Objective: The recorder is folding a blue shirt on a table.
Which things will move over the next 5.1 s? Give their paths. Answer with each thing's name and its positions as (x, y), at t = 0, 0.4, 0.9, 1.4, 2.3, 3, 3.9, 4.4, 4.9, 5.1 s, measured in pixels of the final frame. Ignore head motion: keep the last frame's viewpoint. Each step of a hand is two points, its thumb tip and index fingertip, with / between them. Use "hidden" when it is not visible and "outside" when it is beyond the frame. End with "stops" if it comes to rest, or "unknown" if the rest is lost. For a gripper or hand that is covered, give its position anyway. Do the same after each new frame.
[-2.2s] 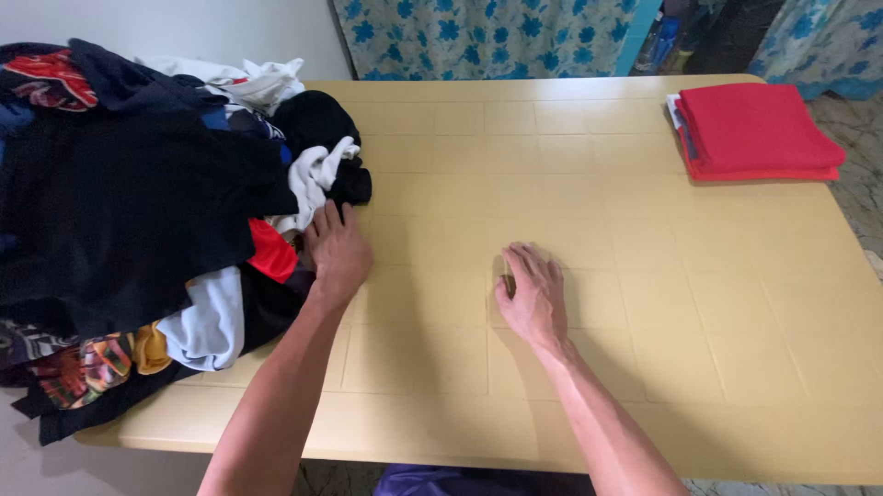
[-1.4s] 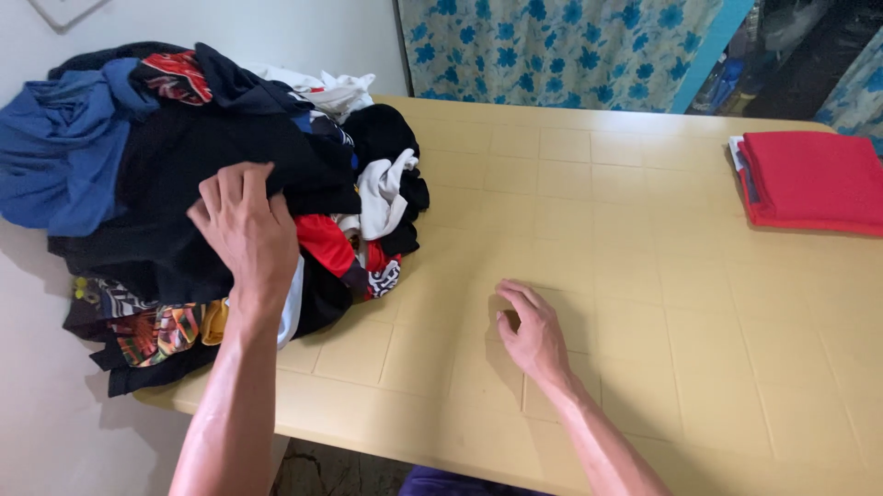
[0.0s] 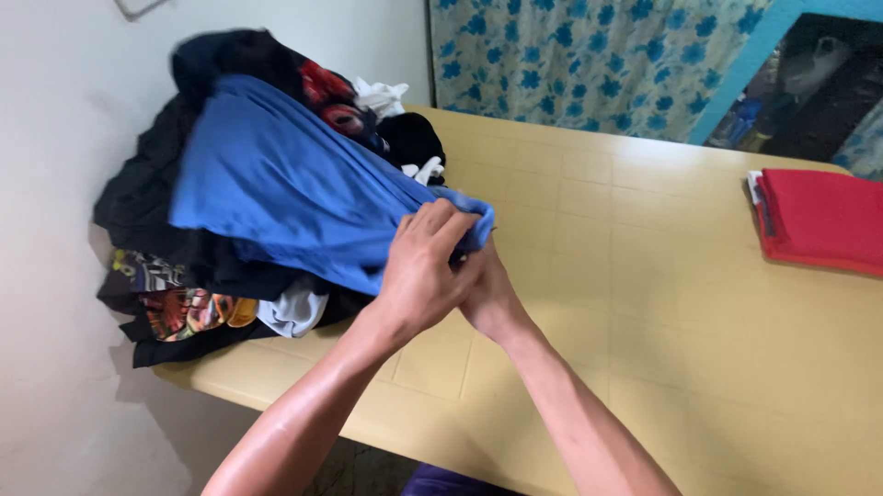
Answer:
blue shirt: (304, 186) (423, 246) (523, 317) (632, 351) (615, 333) (469, 270) (648, 364) (594, 355) (671, 407) (686, 394)
black garment bundle: hidden hidden (474, 225) (367, 230) (368, 138) (240, 133) (375, 203) stops
left hand: (477, 260)/(476, 221) (383, 260)/(371, 204) (347, 286)/(369, 233) (262, 196)/(278, 160) (334, 153)/(302, 104) (260, 164)/(203, 94) (525, 286)/(529, 305) (692, 428)/(713, 415) (527, 331)/(528, 321) (544, 307)/(553, 286)
right hand: (430, 267)/(457, 203) (564, 228)/(569, 210) (781, 357)/(773, 345) outside (679, 348)/(693, 332) (485, 305)/(477, 268) outside (654, 413)/(657, 383) outside/(822, 391) outside

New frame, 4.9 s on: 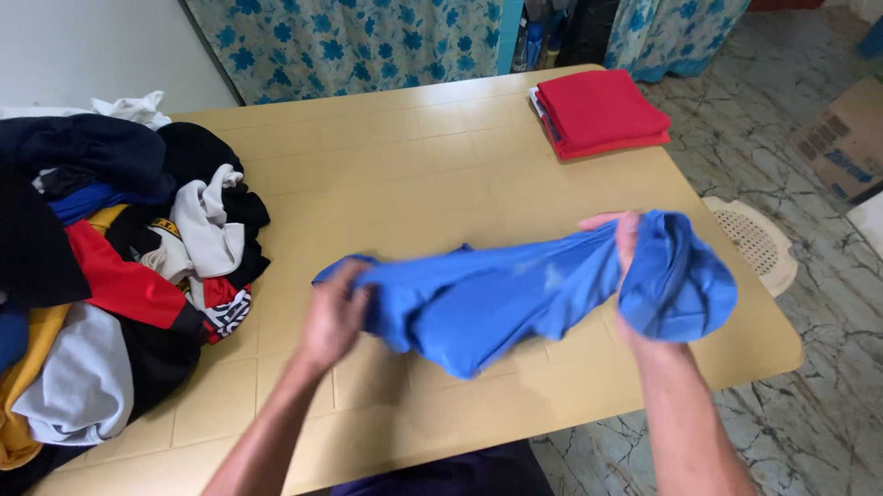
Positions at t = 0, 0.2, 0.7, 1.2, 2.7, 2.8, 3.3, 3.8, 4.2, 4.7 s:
blue shirt: (510, 296) (504, 282) (535, 309) (443, 253) (435, 268) (442, 269) (450, 290) stops
left hand: (378, 290)/(377, 279) (353, 264)/(353, 241) (304, 285)/(317, 277) (317, 169)/(284, 136) (443, 358)/(426, 296) (427, 355)/(414, 297) (279, 355)/(254, 317) (403, 311)/(385, 269) (296, 293)/(275, 268) (367, 266)/(344, 236)
right hand: (638, 216)/(598, 230) (686, 201)/(651, 212) (741, 252)/(744, 247) (613, 121)/(625, 106) (567, 333)/(575, 290) (600, 321)/(612, 300) (640, 347)/(657, 319) (559, 267)/(573, 242) (595, 259)/(612, 227) (528, 256)/(547, 226)

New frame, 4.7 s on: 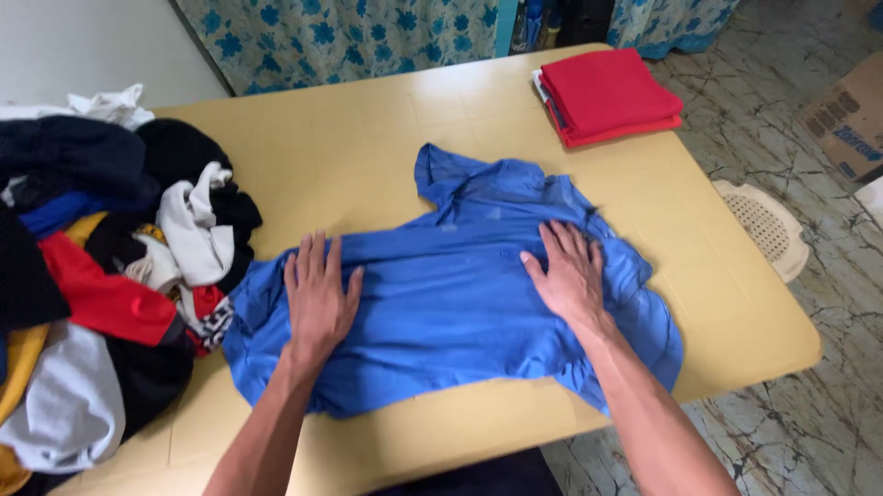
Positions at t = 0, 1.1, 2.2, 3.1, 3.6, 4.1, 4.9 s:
blue shirt: (448, 296) (454, 254) (455, 291) (456, 299) (448, 294) (451, 294) (455, 289)
left hand: (358, 270)/(334, 239) (342, 271)/(326, 235) (331, 404)/(304, 345) (340, 358)/(309, 305) (543, 322)/(534, 269) (545, 327)/(536, 277) (544, 328)/(535, 277)
right hand: (525, 256)/(545, 225) (478, 265)/(489, 226) (504, 352)/(505, 302) (617, 294)/(633, 270) (631, 254)/(653, 248) (669, 249)/(688, 235) (646, 221)/(660, 196)

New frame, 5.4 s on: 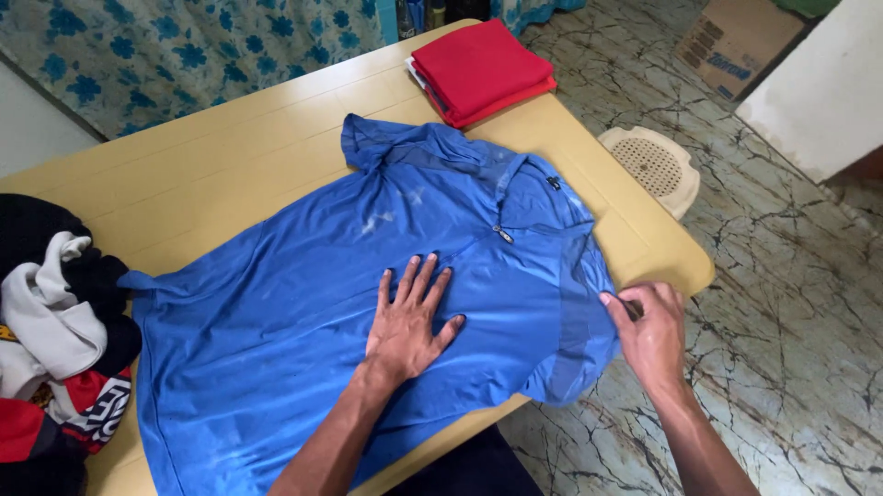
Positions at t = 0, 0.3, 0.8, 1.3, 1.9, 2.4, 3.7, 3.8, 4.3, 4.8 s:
blue shirt: (366, 300) (364, 300) (364, 296) (368, 297) (370, 294) (375, 291) (382, 297) (386, 302) (379, 306) (366, 321)
left hand: (462, 318)/(445, 269) (462, 317)/(445, 268) (563, 333)/(565, 282) (563, 328)/(564, 278) (567, 327)/(564, 274) (578, 294)/(573, 248) (383, 390)/(359, 335) (369, 400)/(344, 344) outside/(241, 444) (349, 470)/(329, 400)
right hand: (603, 299)/(622, 297) (632, 301)/(643, 319) (649, 356)/(653, 349) (619, 375)/(611, 358) (641, 346)/(644, 346) (612, 269)/(620, 253) (502, 316)/(515, 260) (472, 336)/(480, 276) (455, 325)/(457, 269) (468, 370)/(462, 315)

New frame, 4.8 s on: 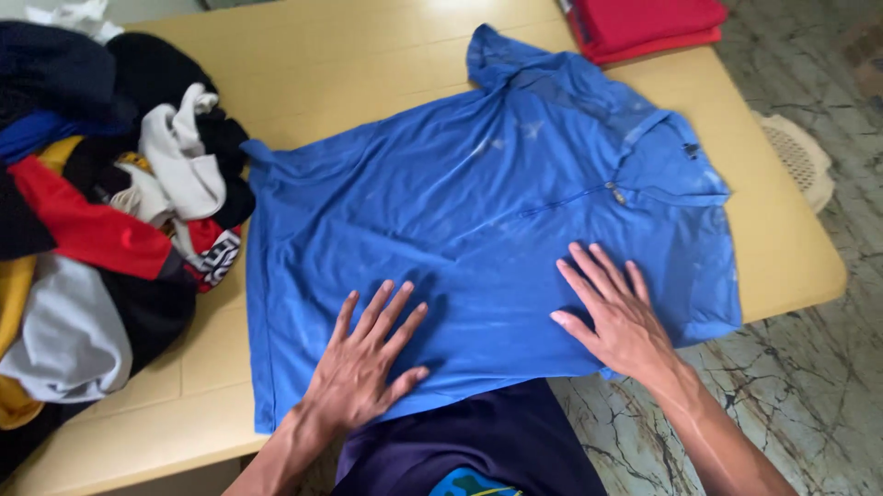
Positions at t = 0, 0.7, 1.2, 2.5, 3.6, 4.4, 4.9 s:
blue shirt: (469, 241) (474, 248) (474, 218) (473, 204) (473, 202) (470, 185) (459, 11)
left hand: (426, 371)/(421, 303) (387, 412)/(387, 377) (290, 348)/(289, 334) (301, 328)/(263, 327) (302, 293)/(252, 266) (181, 156)/(194, 170) (4, 97)/(3, 112)
right hand: (555, 318)/(563, 264) (657, 361)/(672, 335) (722, 267)/(718, 249) (670, 201)/(697, 167) (622, 211)/(643, 181) (660, 129)/(652, 136) (807, 32)/(828, 36)

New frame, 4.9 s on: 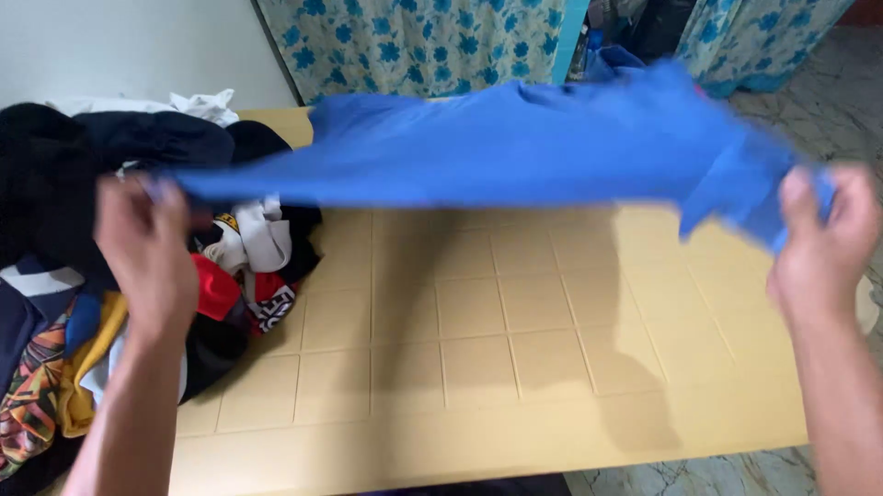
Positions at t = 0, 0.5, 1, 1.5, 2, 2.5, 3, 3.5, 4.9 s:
blue shirt: (510, 152) (492, 296) (496, 295) (492, 297) (492, 305) (486, 318) (492, 314) (488, 310) (489, 332)
left hand: (173, 189)/(167, 198) (280, 429)/(273, 412) (254, 339)/(261, 343) (298, 355)/(287, 341) (287, 370)/(270, 345) (292, 372)/(261, 353) (284, 355)/(270, 349) (386, 383)/(371, 333) (350, 420)/(323, 359)
right hand: (804, 181)/(824, 186) (709, 406)/(715, 389) (747, 312)/(728, 301) (667, 329)/(690, 317) (696, 345)/(708, 342) (663, 344)/(670, 309) (615, 303)/(618, 286) (675, 350)/(691, 332) (658, 375)/(667, 335)

